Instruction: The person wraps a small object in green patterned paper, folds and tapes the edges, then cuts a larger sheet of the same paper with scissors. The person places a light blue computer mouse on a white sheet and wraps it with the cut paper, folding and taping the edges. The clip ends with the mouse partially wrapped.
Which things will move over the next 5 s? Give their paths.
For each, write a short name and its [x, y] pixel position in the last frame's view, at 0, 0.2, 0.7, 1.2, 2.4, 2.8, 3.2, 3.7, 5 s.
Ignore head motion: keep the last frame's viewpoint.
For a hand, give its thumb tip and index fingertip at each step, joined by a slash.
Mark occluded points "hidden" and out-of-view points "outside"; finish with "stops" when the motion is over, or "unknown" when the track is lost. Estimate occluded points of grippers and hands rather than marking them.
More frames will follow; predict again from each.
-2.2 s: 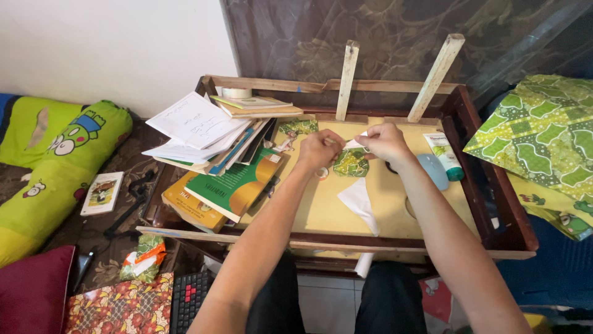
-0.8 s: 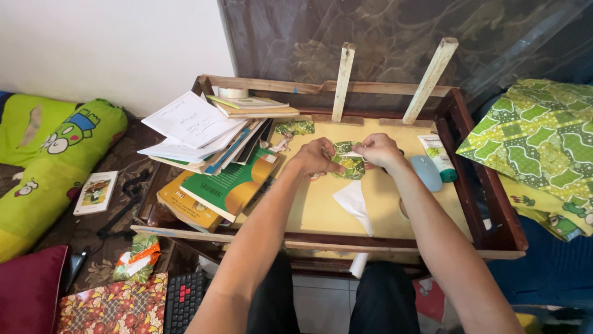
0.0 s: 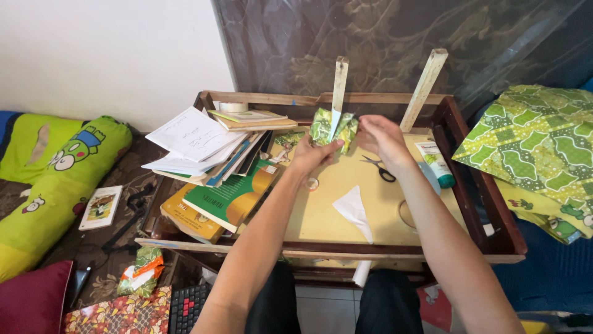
small parcel wrapped in green patterned paper: [334, 130] [335, 125] [340, 122] [348, 120] [342, 126] [345, 125] [346, 120] stops
left hand: [341, 144]/[327, 139] [344, 139]/[330, 133] [342, 132]/[334, 126] [345, 136]/[343, 134] [343, 141]/[338, 135] [343, 141]/[339, 137] [341, 135]/[340, 133] [341, 130]/[340, 129] [343, 130]/[340, 127]
right hand: [366, 121]/[360, 120] [353, 132]/[354, 121] [345, 136]/[355, 116] [355, 134]/[363, 112] [350, 130]/[352, 118] [344, 135]/[355, 113] [341, 133]/[369, 93] [353, 120]/[367, 104] [351, 123]/[360, 111]

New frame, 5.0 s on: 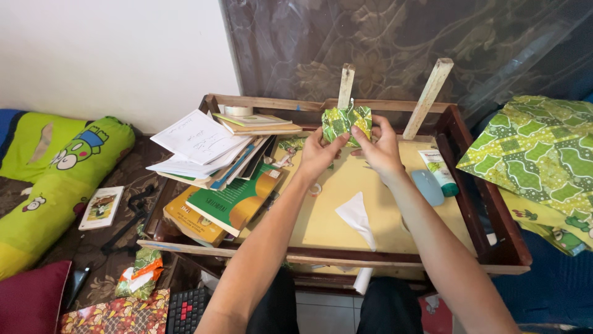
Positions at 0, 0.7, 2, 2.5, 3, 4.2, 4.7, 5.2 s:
small parcel wrapped in green patterned paper: [347, 125] [343, 124] [342, 148] [342, 162] stops
small roll of clear tape: [315, 189] [315, 189] [315, 189] [315, 189] [318, 193] [343, 136] [340, 146] [336, 144]
left hand: [347, 136]/[344, 132] [342, 135]/[340, 135] [340, 156]/[324, 155] [332, 174]/[312, 170] [313, 195]/[314, 183] [331, 140]/[332, 131] [336, 143]/[331, 141] [335, 142]/[330, 139]
right hand: [355, 129]/[364, 117] [351, 132]/[359, 114] [347, 155]/[357, 157] [346, 168]/[361, 171] [349, 158]/[365, 167] [340, 143]/[347, 130] [336, 154]/[344, 140] [340, 150]/[344, 147]

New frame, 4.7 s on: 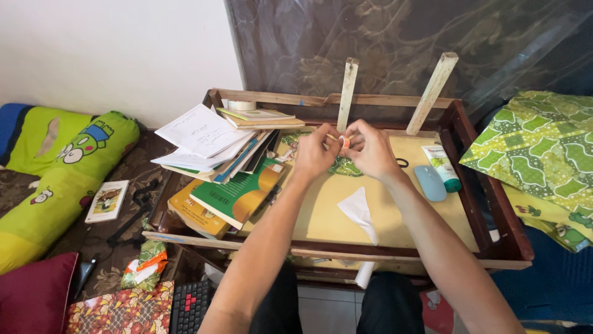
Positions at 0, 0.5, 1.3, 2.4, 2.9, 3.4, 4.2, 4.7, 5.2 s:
left hand: [340, 139]/[335, 136] [339, 138]/[334, 134] [342, 145]/[345, 133] [345, 146]/[350, 137] [343, 144]/[346, 136] [343, 146]/[345, 138] [352, 152]/[345, 159] [344, 154]/[326, 161] [341, 161]/[324, 164]
right hand: [340, 149]/[348, 136] [344, 146]/[348, 143] [346, 141]/[355, 128] [362, 137]/[364, 141] [363, 134]/[361, 128] [360, 135]/[359, 139] [362, 141]/[365, 144] [364, 155]/[364, 156] [357, 165]/[361, 165]

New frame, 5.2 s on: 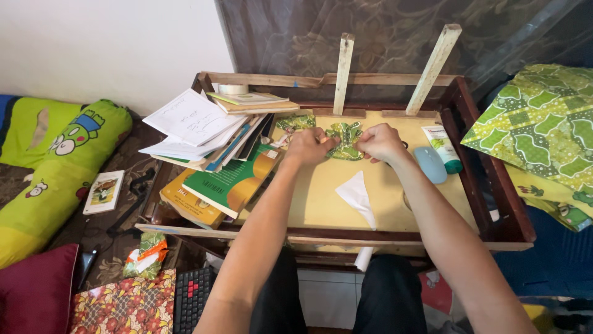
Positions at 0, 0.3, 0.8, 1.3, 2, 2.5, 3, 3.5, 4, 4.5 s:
small roll of clear tape: hidden hidden [322, 144] [325, 143] [330, 141] [334, 139] [331, 141] [327, 140] [329, 147] [330, 148]
black-handled scissors: [401, 146] [401, 146] [401, 146] [401, 146] [387, 151] [389, 152] [381, 131] [353, 161] [346, 161] [351, 164]
left hand: [339, 142]/[322, 146] [337, 144]/[320, 151] [338, 142]/[322, 149] [338, 138]/[330, 154] [335, 137]/[327, 150] [334, 129]/[328, 146] [332, 133]/[329, 145] [325, 131]/[328, 145] [327, 139]/[329, 149] [330, 138]/[327, 154]
right hand: [356, 146]/[360, 146] [353, 149]/[360, 150] [344, 149]/[363, 147] [340, 147]/[365, 136] [394, 149]/[391, 135] [391, 155]/[389, 143] [375, 134]/[375, 133] [350, 159]/[346, 168] [341, 162]/[340, 166] [345, 150]/[344, 172]

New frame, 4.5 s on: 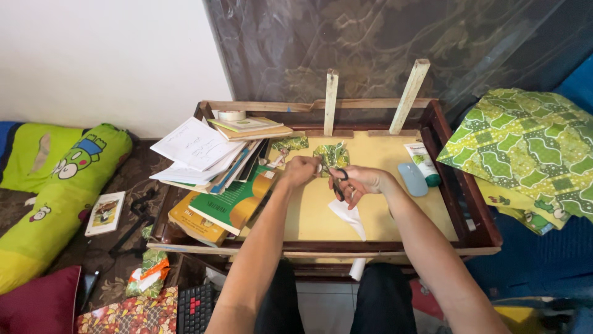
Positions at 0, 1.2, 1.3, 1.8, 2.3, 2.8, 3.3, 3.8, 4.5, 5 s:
small parcel wrapped in green patterned paper: [331, 159] [331, 159] [331, 159] [331, 159] [330, 155] [330, 139] [330, 135] [326, 138] [325, 143] [327, 143]
small roll of clear tape: [319, 168] hidden hidden hidden [310, 178] stops
black-handled scissors: [335, 180] [353, 160] [363, 154] [362, 164] [364, 165] stops
green patterned paper scrap: [290, 143] [290, 143] [290, 143] [290, 143] [290, 143] [290, 143] [290, 143] [287, 142] [302, 158] [310, 159]
left hand: [318, 159]/[316, 173] [308, 169]/[296, 160] [305, 157]/[292, 153] [320, 169]/[308, 170] [320, 164]/[308, 157] [318, 149]/[310, 137] [312, 160]/[304, 151] [301, 159]/[298, 144] [287, 155]/[285, 153] [308, 168]/[300, 153]
right hand: [332, 169]/[332, 189] [347, 161]/[354, 161] [355, 162]/[371, 162] [366, 173]/[369, 169] [336, 166]/[348, 148] [337, 150]/[340, 141] [336, 147]/[342, 137] [331, 150]/[339, 142] [328, 152]/[342, 138] [329, 154]/[339, 137]

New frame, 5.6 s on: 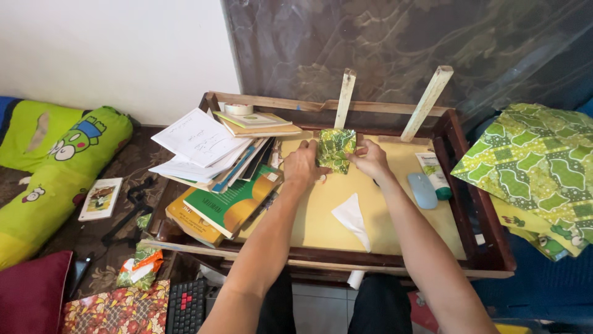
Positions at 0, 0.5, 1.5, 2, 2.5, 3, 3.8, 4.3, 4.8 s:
small roll of clear tape: [322, 177] [322, 177] hidden hidden hidden hidden hidden [315, 179] [326, 200]
white triangular paper offcut: [350, 216] [350, 216] [350, 216] [350, 216] [350, 216] [350, 216] [350, 216] [345, 215] [384, 154]
left hand: [331, 173]/[314, 151] [322, 148]/[324, 142] [337, 169]/[336, 159] [327, 163]/[336, 161] [325, 161]/[332, 159] [320, 160]/[328, 156] [338, 189]/[333, 188] [317, 182]/[310, 173] [324, 209]/[322, 199]
right hand: [346, 156]/[357, 145] [344, 164]/[345, 157] [341, 164]/[338, 165] [358, 150]/[360, 155] [378, 155]/[381, 152] [393, 158]/[391, 144] [362, 173]/[360, 162] [347, 210]/[346, 200] [395, 154]/[397, 155]

